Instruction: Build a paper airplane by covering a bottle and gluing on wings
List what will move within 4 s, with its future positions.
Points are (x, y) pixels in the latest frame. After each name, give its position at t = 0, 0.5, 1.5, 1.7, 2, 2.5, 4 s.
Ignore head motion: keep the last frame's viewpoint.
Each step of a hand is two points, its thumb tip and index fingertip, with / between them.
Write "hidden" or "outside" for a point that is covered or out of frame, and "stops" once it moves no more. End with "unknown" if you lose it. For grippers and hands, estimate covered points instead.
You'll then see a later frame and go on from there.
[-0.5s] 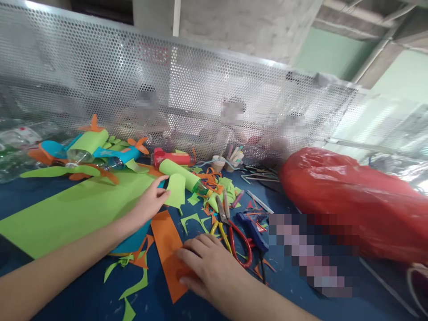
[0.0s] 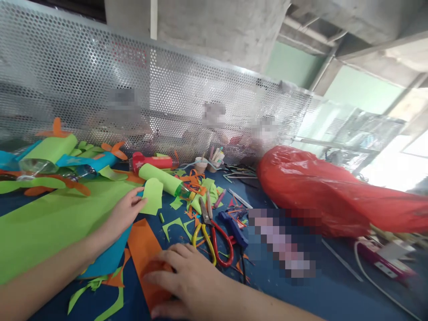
rounded green paper cutout: (152, 196) (154, 203) (151, 207) (151, 209) (152, 212) (145, 203) (145, 203)
orange paper strip: (148, 263) (179, 206) (205, 194) (206, 195) (212, 206) stops
green paper strip: (197, 204) hidden hidden hidden (203, 193) (166, 209) (185, 224)
left hand: (150, 197)/(147, 188) (152, 201)/(150, 188) (152, 207)/(155, 204) (153, 207)/(157, 202) (155, 207)/(159, 204) (165, 203)/(176, 206) (184, 235)/(186, 224)
right hand: (151, 312)/(147, 279) (207, 207)/(198, 196) (196, 215)/(196, 212) (195, 216)/(196, 213) (208, 199)/(200, 196) (175, 258)/(150, 259) (199, 203)/(204, 200)

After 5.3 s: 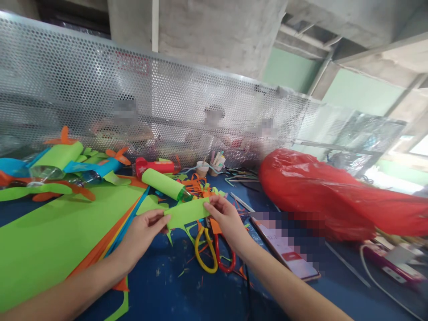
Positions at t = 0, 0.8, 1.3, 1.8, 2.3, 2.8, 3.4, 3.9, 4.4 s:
green paper strip: (187, 212) (188, 219) (202, 270) (185, 256) (179, 230) (179, 231) (178, 231) (182, 243) (179, 261)
left hand: (176, 217)/(171, 217) (177, 218)/(174, 225) (187, 240)/(188, 248) (182, 223)/(186, 223) (169, 205)/(171, 206) (172, 207)/(173, 207) (170, 205)/(172, 207) (179, 217)/(183, 217) (182, 226)/(187, 229)
right hand: (204, 202)/(207, 203) (199, 207)/(205, 202) (182, 234)/(187, 238) (189, 216)/(191, 231) (179, 240)/(188, 251) (179, 241)/(197, 248) (179, 240)/(197, 246) (186, 225)/(187, 219) (187, 224)/(190, 229)

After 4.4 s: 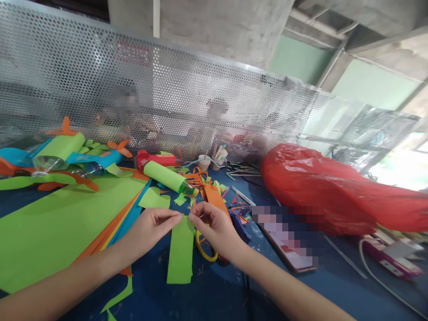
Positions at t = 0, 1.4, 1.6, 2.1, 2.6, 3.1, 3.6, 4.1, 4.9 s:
green paper strip: (181, 250) (182, 233) (188, 230) (181, 235) (177, 210) (177, 214) (181, 223) (184, 223) (178, 201)
left hand: (184, 217)/(189, 220) (178, 203)/(179, 202) (175, 207)/(181, 194) (181, 216)/(184, 211) (176, 204)/(183, 205) (180, 210)/(183, 206) (181, 214)/(187, 212) (184, 220)/(187, 214) (187, 221)/(192, 219)
right hand: (190, 215)/(192, 219) (183, 228)/(184, 231) (187, 216)/(185, 221) (183, 228)/(189, 237) (183, 225)/(188, 228) (190, 211)/(189, 202) (194, 220)/(181, 213) (187, 226)/(183, 215) (189, 214)/(194, 218)

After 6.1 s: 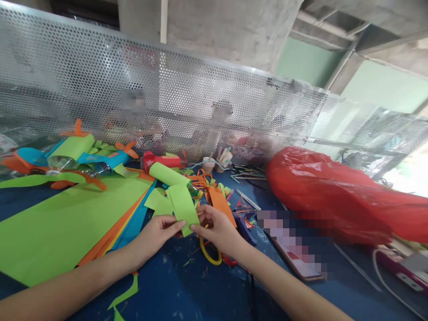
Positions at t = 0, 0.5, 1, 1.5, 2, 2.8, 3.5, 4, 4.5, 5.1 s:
scissors with yellow and red handles: (214, 244) (214, 244) (214, 244) (214, 244) (214, 238) (213, 211) (207, 214) (203, 225) (195, 238) (192, 241)
green paper strip: (183, 209) (187, 207) (198, 218) (202, 218) (184, 240) (169, 228) (161, 206) (153, 200) (151, 222) (149, 227)
left hand: (190, 222)/(185, 236) (187, 216)/(189, 227) (186, 220)/(189, 219) (155, 192)/(179, 205) (190, 240)/(190, 209) (181, 220)/(183, 195) (171, 200)/(176, 180) (163, 193)/(170, 170) (164, 215)/(178, 189) (163, 220)/(178, 193)
right hand: (190, 228)/(195, 216) (196, 216)/(196, 209) unknown

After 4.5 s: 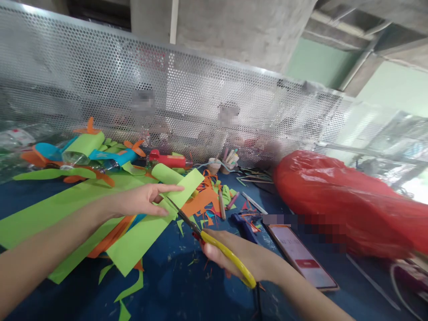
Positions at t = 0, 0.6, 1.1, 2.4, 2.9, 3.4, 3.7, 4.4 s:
green paper strip: (158, 220) (156, 225) (154, 227) (153, 227) (153, 225) (153, 226) (141, 241) (141, 237)
left hand: (171, 214)/(184, 189) (170, 218)/(184, 192) (168, 219)/(184, 192) (169, 223)/(183, 194) (168, 219)/(184, 193) (169, 221)/(183, 193) (170, 224)/(185, 196) (170, 218)/(180, 189)
right hand: (203, 246)/(213, 260) (200, 252)/(212, 264) (199, 253)/(210, 264) (197, 253)/(213, 260) (197, 251)/(212, 259) (194, 253)/(211, 261) (196, 255)/(211, 263) (198, 257)/(214, 259)

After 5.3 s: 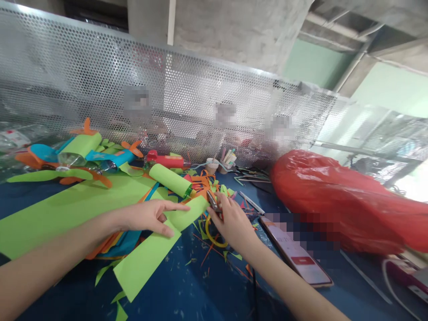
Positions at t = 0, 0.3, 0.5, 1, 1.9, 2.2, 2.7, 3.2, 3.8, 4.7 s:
green paper strip: (147, 261) (153, 275) (161, 263) (171, 247) (173, 254) (170, 256) (169, 265) (170, 256) stops
short green paper rectangle: (188, 212) (204, 215) (202, 221) stops
left hand: (178, 237)/(190, 209) (178, 253)/(194, 223) (180, 241)/(191, 223) (182, 220)/(187, 207) (162, 274)/(168, 272) (158, 267)/(159, 271) (163, 300)/(173, 302) (164, 297)/(170, 293) (158, 285)/(157, 294) (159, 287)/(161, 295)
right hand: (210, 209)/(213, 196) (215, 211)/(209, 203) (212, 212)/(208, 200) (184, 257)/(180, 261) (174, 277)/(174, 272) (176, 268)/(175, 267) (179, 262)/(173, 268) (173, 290)/(171, 294) (170, 296)/(172, 291) (174, 289)/(172, 294)

